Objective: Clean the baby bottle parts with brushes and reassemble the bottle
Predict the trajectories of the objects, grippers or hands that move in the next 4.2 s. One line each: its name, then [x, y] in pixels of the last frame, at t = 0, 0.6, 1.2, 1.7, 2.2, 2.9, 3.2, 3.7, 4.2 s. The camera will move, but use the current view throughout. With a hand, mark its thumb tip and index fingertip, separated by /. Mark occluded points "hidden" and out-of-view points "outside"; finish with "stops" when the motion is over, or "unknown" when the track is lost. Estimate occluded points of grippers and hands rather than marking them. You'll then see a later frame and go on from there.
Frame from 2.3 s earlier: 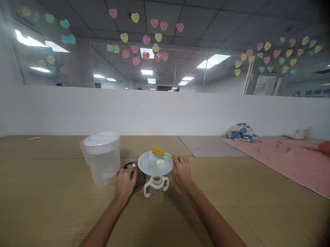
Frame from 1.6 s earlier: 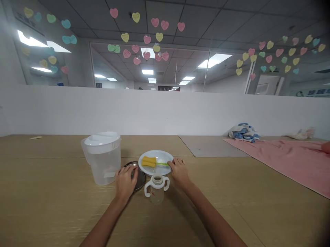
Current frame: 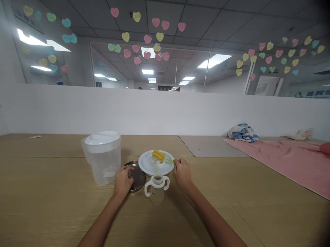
yellow sponge brush with green handle: [164, 158] [165, 155] [167, 149] [198, 143] [178, 145] [174, 146] [173, 146] [180, 144] [177, 145]
clear dome bottle cap: [154, 163] [154, 163] [154, 163] [154, 163] [154, 163] [154, 163] [154, 163] [149, 165] [137, 162]
thin wire straw brush: hidden hidden hidden [167, 159] [166, 161] [161, 163] [160, 164] [164, 159] [155, 166]
left hand: [127, 178]/[134, 170] [131, 169]/[134, 159] [147, 181]/[154, 173] [144, 176]/[150, 167] [145, 174]/[147, 170] [145, 174]/[146, 167] [146, 175]/[146, 166] [147, 174]/[149, 168] [139, 168]/[141, 164]
right hand: [177, 164]/[174, 162] [178, 162]/[174, 162] [166, 160]/[162, 161] [185, 151]/[180, 153] [177, 156]/[173, 159] [172, 158]/[169, 161] [171, 158]/[168, 162] [177, 155]/[174, 157] [179, 157]/[178, 154]

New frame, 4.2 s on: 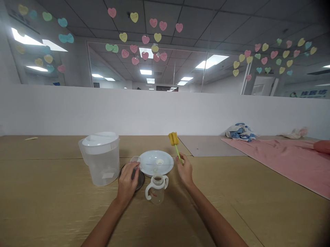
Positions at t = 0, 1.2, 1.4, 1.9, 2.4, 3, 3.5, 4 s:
yellow sponge brush with green handle: [176, 145] [151, 170] [149, 174] [152, 165] [157, 157] [160, 154] stops
clear dome bottle cap: [135, 163] [139, 169] [135, 169] [138, 166] [128, 168] [132, 170] stops
left hand: [138, 169]/[140, 165] [139, 174]/[139, 162] [132, 171]/[132, 159] [138, 172]/[139, 166] [132, 165]/[127, 158] [134, 173]/[132, 165] stops
right hand: [177, 157]/[177, 154] [167, 174]/[163, 169] [166, 176]/[162, 171] [168, 170]/[165, 166] [171, 165]/[168, 162] stops

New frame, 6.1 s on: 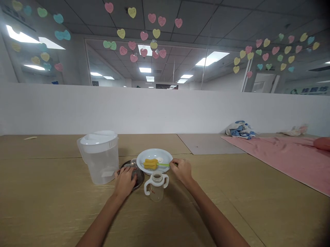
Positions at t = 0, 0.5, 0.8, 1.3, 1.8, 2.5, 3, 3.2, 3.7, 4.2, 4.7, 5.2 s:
yellow sponge brush with green handle: [157, 165] [166, 160] [164, 160] [160, 162] [160, 165] [161, 163] [158, 160] [155, 161] [165, 149] [165, 157] [165, 158] [162, 159]
silicone nipple with weighted straw: hidden hidden hidden hidden hidden [149, 162] [144, 158] [136, 159] [129, 165] hidden hidden hidden
left hand: [134, 174]/[137, 170] [135, 173]/[137, 170] [135, 173]/[137, 170] [135, 173]/[137, 169] [138, 167]/[141, 165] [148, 165]/[149, 166] [142, 157]/[141, 159] [135, 161]/[134, 162] [131, 165]/[131, 171] [130, 171]/[130, 174] [134, 166]/[132, 170] [135, 171]/[134, 172]
right hand: [173, 163]/[170, 164] [176, 161]/[175, 164] [175, 163]/[172, 163] [174, 164]/[171, 164] [175, 162]/[173, 165] [177, 162]/[173, 163] [175, 163]/[170, 161] [175, 163]/[169, 162] [179, 159]/[175, 156] [177, 161]/[174, 160] [179, 161]/[174, 161] [174, 164]/[169, 161]

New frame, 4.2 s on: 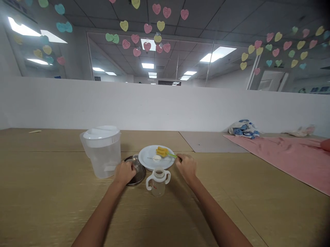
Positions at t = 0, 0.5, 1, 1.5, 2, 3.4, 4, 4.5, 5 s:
yellow sponge brush with green handle: [167, 154] [167, 155] [164, 156] [161, 155] [164, 149] [165, 147] [167, 145] [164, 147] [163, 147]
white screw collar ring: [157, 158] [157, 158] [157, 158] [155, 158] [152, 158] [154, 150] [131, 161] [136, 167] [137, 172]
left hand: [132, 167]/[132, 169] [136, 162]/[134, 165] [138, 166]/[136, 167] [137, 160]/[137, 162] [149, 154]/[150, 156] [154, 153]/[153, 148] [134, 165]/[131, 157] [137, 169]/[136, 163] [138, 174]/[139, 168]
right hand: [180, 158]/[176, 157] [181, 158]/[177, 158] [176, 161]/[171, 158] [173, 160]/[168, 158] [176, 157]/[172, 153] [179, 155]/[175, 152] [184, 154]/[180, 153] [181, 155]/[178, 154] [180, 155]/[177, 154]

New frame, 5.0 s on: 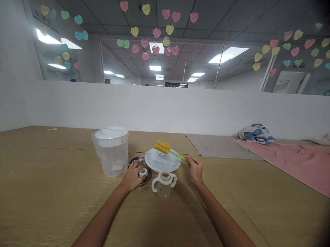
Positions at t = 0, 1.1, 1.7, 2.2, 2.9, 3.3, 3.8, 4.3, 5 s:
yellow sponge brush with green handle: [170, 150] [173, 150] [174, 155] [168, 166] [174, 156] [182, 160] [180, 166] [181, 172] [181, 172]
clear baby bottle with white handles: [164, 185] [175, 191] [150, 167] [143, 167] [143, 162] [151, 168] [163, 179] [164, 183] [164, 183]
silicone nipple with weighted straw: hidden [135, 165] [135, 165] [135, 165] [135, 165] [135, 165] [135, 165] [136, 165] [139, 156]
thin wire straw brush: [164, 163] [164, 163] [164, 163] [164, 163] [164, 163] [164, 163] [164, 163] [160, 163] [165, 153]
left hand: [144, 175]/[145, 170] [180, 202]/[175, 176] [157, 173]/[144, 161] [149, 170]/[152, 167] [143, 164]/[154, 160] [156, 173]/[147, 160] [167, 191]/[161, 169] [138, 166]/[139, 167] [138, 158]/[138, 152]
right hand: [187, 159]/[183, 158] [188, 159]/[185, 160] [190, 161]/[188, 166] [191, 164]/[193, 171] [194, 160]/[191, 165] [191, 165]/[189, 168] [184, 167]/[185, 172] [166, 166]/[168, 168] [171, 153]/[170, 157]

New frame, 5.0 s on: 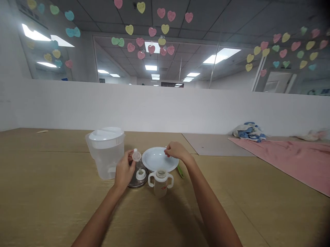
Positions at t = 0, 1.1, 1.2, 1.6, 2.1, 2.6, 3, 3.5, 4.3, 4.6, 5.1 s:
silicone nipple with weighted straw: [136, 156] [152, 164] [152, 164] [151, 164] [152, 165] [152, 165] [152, 164] [152, 164] [153, 166] hidden hidden
thin wire straw brush: [163, 153] [163, 141] [160, 144] [154, 149] [154, 150] [154, 150] [153, 151] hidden hidden hidden hidden
left hand: [135, 159]/[135, 152] [152, 165]/[153, 169] stops
right hand: [168, 153]/[168, 157] [162, 128]/[160, 142] [158, 130]/[160, 147] [151, 138]/[154, 152] [151, 141]/[153, 152] [148, 143]/[152, 156] [149, 149]/[153, 160] [145, 146]/[153, 163] [147, 151]/[153, 165] [145, 156]/[151, 169] [148, 166]/[153, 170]

